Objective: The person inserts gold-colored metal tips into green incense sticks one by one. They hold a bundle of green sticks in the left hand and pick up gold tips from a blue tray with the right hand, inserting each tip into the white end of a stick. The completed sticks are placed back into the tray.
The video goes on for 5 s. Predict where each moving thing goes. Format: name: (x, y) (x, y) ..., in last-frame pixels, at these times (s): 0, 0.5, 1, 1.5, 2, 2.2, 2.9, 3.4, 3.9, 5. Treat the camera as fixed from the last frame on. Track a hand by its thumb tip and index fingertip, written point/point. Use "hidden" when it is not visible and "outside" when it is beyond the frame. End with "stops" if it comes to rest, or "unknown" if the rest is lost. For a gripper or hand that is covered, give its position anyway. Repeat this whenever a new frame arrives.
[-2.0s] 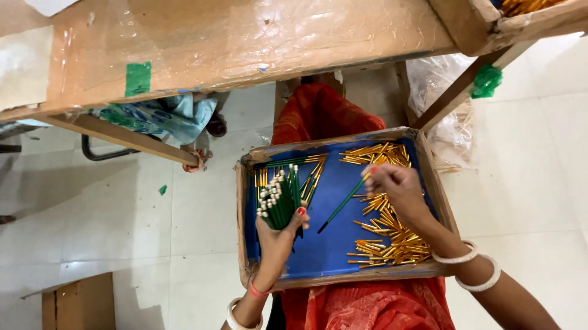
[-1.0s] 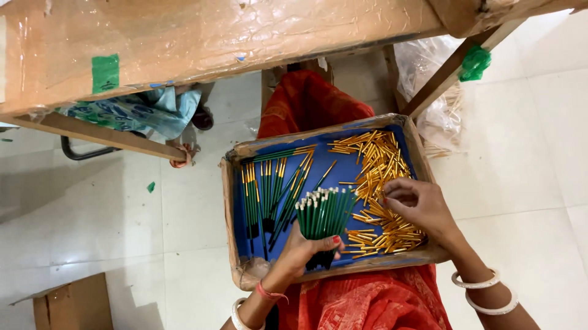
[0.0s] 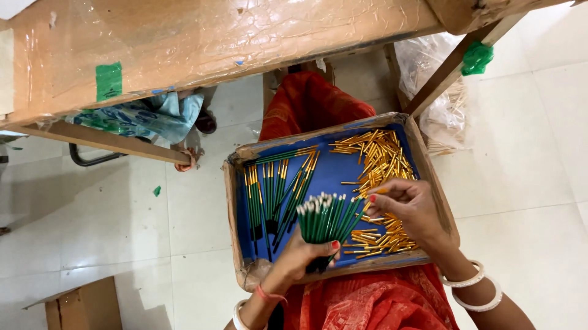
bundle of green sticks: (323, 224) (292, 211) (309, 218) (320, 225) (321, 224) (324, 226) (328, 241) (296, 211) (314, 220) (333, 238)
gold metal tip: (369, 204) (342, 189) hidden hidden hidden hidden hidden hidden hidden hidden
single green stick: (350, 229) (321, 204) hidden hidden hidden hidden hidden hidden hidden hidden
gold metal tip: hidden hidden (399, 193) (394, 194) (393, 203) (389, 208) (361, 210) hidden hidden hidden
single green stick: hidden hidden (344, 221) (359, 233) (360, 234) (363, 235) (334, 225) hidden hidden hidden
gold metal tip: hidden hidden hidden hidden hidden hidden hidden hidden (388, 195) (376, 204)
single green stick: hidden hidden hidden hidden hidden hidden hidden (323, 199) (350, 227) (344, 221)
left hand: (339, 247)/(340, 239) (298, 221)/(297, 207) (330, 236)/(329, 228) (340, 246)/(340, 238) (341, 247)/(341, 238) (343, 249)/(343, 238) (327, 246)/(330, 229) (308, 224)/(309, 214) (334, 240)/(336, 234) (342, 244)/(340, 233)
right hand: (376, 194)/(372, 191) (389, 200)/(391, 195) (398, 196)/(394, 189) (397, 199)/(389, 192) (400, 197)/(396, 187) (399, 200)/(394, 192) (376, 199)/(374, 196) (378, 204)/(385, 198) (388, 200)/(384, 194) (375, 206)/(379, 205)

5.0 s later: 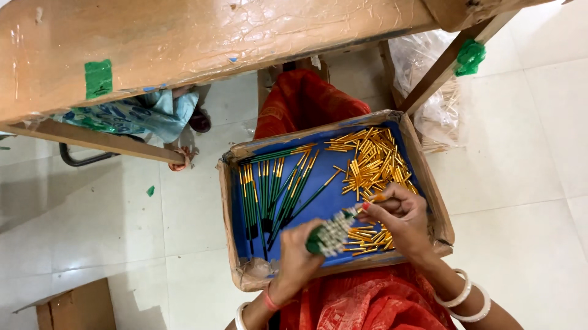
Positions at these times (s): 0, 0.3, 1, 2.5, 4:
bundle of green sticks: (329, 236) (309, 225) (320, 218) (336, 240) (322, 230)
gold metal tip: (372, 201) (337, 188) hidden hidden hidden
left hand: (338, 241)/(336, 231) (314, 225)/(307, 210) (338, 241)/(342, 226) (330, 247)/(334, 229) (345, 250)/(346, 244)
right hand: (371, 202)/(374, 202) (368, 194)/(364, 179) (402, 212)/(391, 200) (379, 201)/(373, 197) (382, 204)/(374, 203)

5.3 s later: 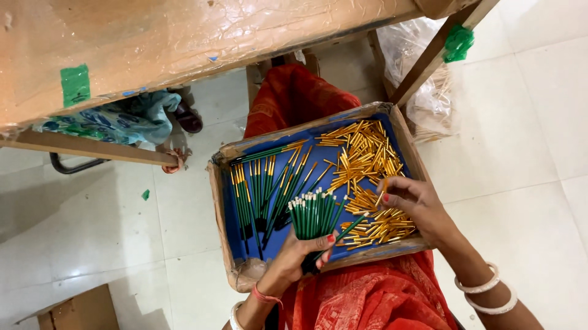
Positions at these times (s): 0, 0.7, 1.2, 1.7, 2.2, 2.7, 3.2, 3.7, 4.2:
bundle of green sticks: (314, 220) (316, 219) (328, 237) (318, 228) (322, 227) (294, 215) (313, 222) (315, 221) (318, 223)
gold metal tip: (381, 195) (386, 201) (361, 202) (363, 195) (365, 203) hidden hidden hidden hidden
single green stick: (348, 230) (350, 231) (330, 220) (337, 224) (340, 226) hidden hidden hidden hidden
single green stick: hidden hidden hidden hidden hidden hidden hidden (340, 221) (353, 229)
left hand: (334, 238)/(334, 234) (333, 237)/(338, 240) (326, 239)/(325, 225) (334, 242)/(337, 242) (338, 247)/(338, 242) (317, 229)/(319, 224) (332, 236)/(333, 226) (330, 231)/(331, 235) (337, 239)/(338, 236)
right hand: (383, 200)/(378, 192) (386, 204)/(383, 195) (367, 202)/(363, 196) (368, 192)/(365, 187) (364, 203)/(362, 201) (372, 200)/(365, 185) (385, 210)/(384, 204) (378, 210)/(379, 206) (382, 205)/(378, 195)

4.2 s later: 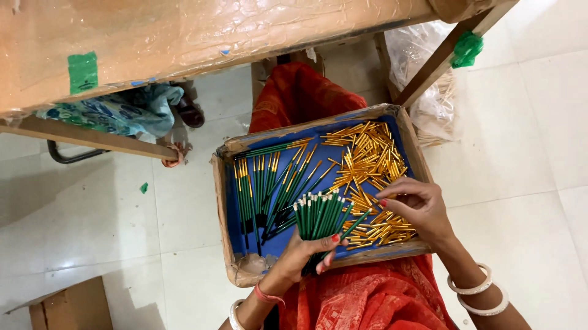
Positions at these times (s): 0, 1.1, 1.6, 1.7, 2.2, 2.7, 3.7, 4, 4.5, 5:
bundle of green sticks: (319, 220) (338, 236) (309, 213) (312, 215) (313, 218) (315, 218) (332, 237) (297, 211) (319, 218) (324, 225)
gold metal tip: (379, 202) (356, 203) hidden hidden hidden hidden hidden hidden hidden hidden
single green stick: (354, 226) (334, 221) hidden hidden hidden hidden hidden hidden hidden hidden
gold metal tip: hidden hidden hidden hidden (372, 190) (371, 203) (360, 209) hidden hidden hidden
single green stick: hidden hidden hidden (335, 213) (344, 221) (345, 230) (336, 224) hidden hidden hidden
left hand: (338, 236)/(339, 233) (334, 239)/(332, 226) (317, 225)/(314, 211) (324, 227)/(323, 222) (335, 230)/(334, 229) (336, 234)/(338, 231) (338, 239)/(337, 229) (311, 224)/(312, 209) (335, 234)/(339, 227) (341, 240)/(344, 239)
right hand: (384, 203)/(379, 193) (366, 197)/(361, 192) (372, 199)/(369, 190) (373, 200)/(370, 191) (380, 196)/(378, 186) (381, 195)/(376, 186) (374, 198)/(374, 195) (378, 208)/(367, 192) (376, 199)/(374, 188) (380, 192)/(376, 183)

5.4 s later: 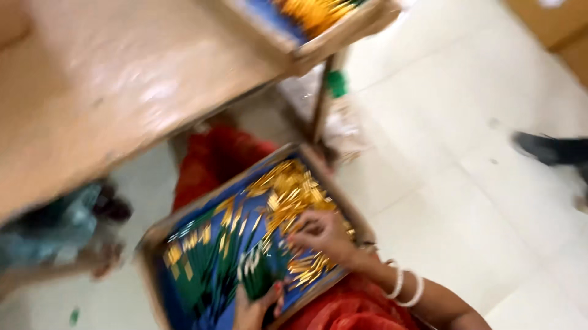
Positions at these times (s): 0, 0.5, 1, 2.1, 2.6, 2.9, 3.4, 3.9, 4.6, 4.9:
bundle of green sticks: (261, 271) (262, 274) (227, 282) (235, 281) (263, 291) (221, 285) (247, 276) (245, 273) (252, 277) (232, 279)
gold metal tip: hidden hidden hidden (284, 242) (271, 247) hidden hidden hidden hidden hidden
single green stick: hidden hidden hidden (270, 275) (257, 276) hidden hidden hidden hidden hidden
gold metal tip: hidden hidden hidden hidden hidden hidden hidden (283, 222) (269, 235) hidden
single green stick: hidden hidden hidden hidden hidden hidden hidden (266, 259) (253, 260) hidden
left hand: (282, 286)/(284, 280) (254, 289)/(248, 265) (220, 307)/(212, 288) (255, 287)/(261, 289) (260, 297)/(256, 287) (247, 286)/(245, 277) (267, 285)/(269, 277) (261, 283)/(267, 280) (253, 293)/(252, 274) (233, 293)/(225, 270)
right hand: (296, 234)/(297, 230) (297, 232)/(292, 222) (291, 235)/(282, 233) (289, 230)/(285, 225) (277, 237)/(276, 235) (278, 206)/(267, 203) (287, 195)/(282, 189) (284, 213)/(281, 213) (276, 225)/(271, 220) (281, 219)/(279, 211)

